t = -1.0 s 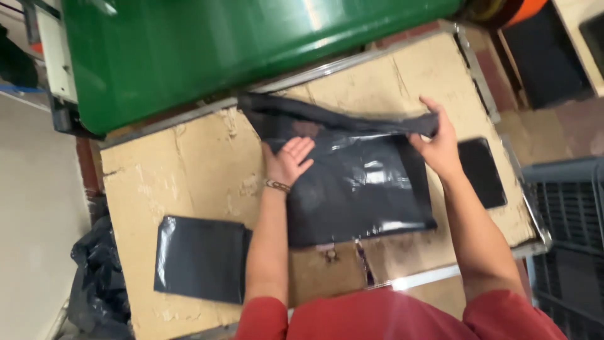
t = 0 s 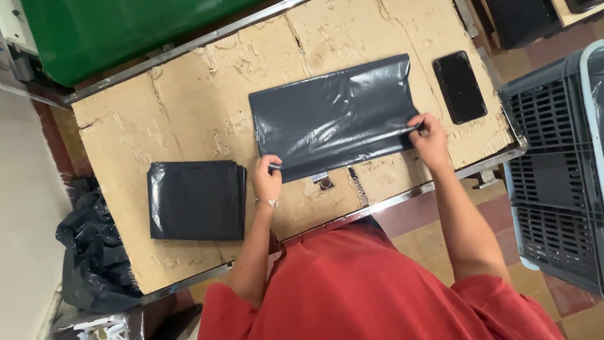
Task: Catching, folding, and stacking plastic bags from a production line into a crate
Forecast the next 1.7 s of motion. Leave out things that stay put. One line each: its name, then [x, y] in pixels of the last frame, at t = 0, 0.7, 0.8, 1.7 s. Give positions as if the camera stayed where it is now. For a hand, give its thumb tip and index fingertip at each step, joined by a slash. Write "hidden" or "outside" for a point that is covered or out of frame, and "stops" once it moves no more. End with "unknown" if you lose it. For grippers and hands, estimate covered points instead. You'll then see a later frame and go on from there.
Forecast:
black plastic bag: [335, 118] [336, 119] [335, 121] [376, 135]
left hand: [276, 170]/[280, 164] [300, 179]/[298, 170] [292, 180]/[296, 165] [338, 126]/[322, 126]
right hand: [412, 133]/[411, 124] [334, 185]/[329, 161] [332, 185]/[329, 160] [396, 159]/[384, 162]

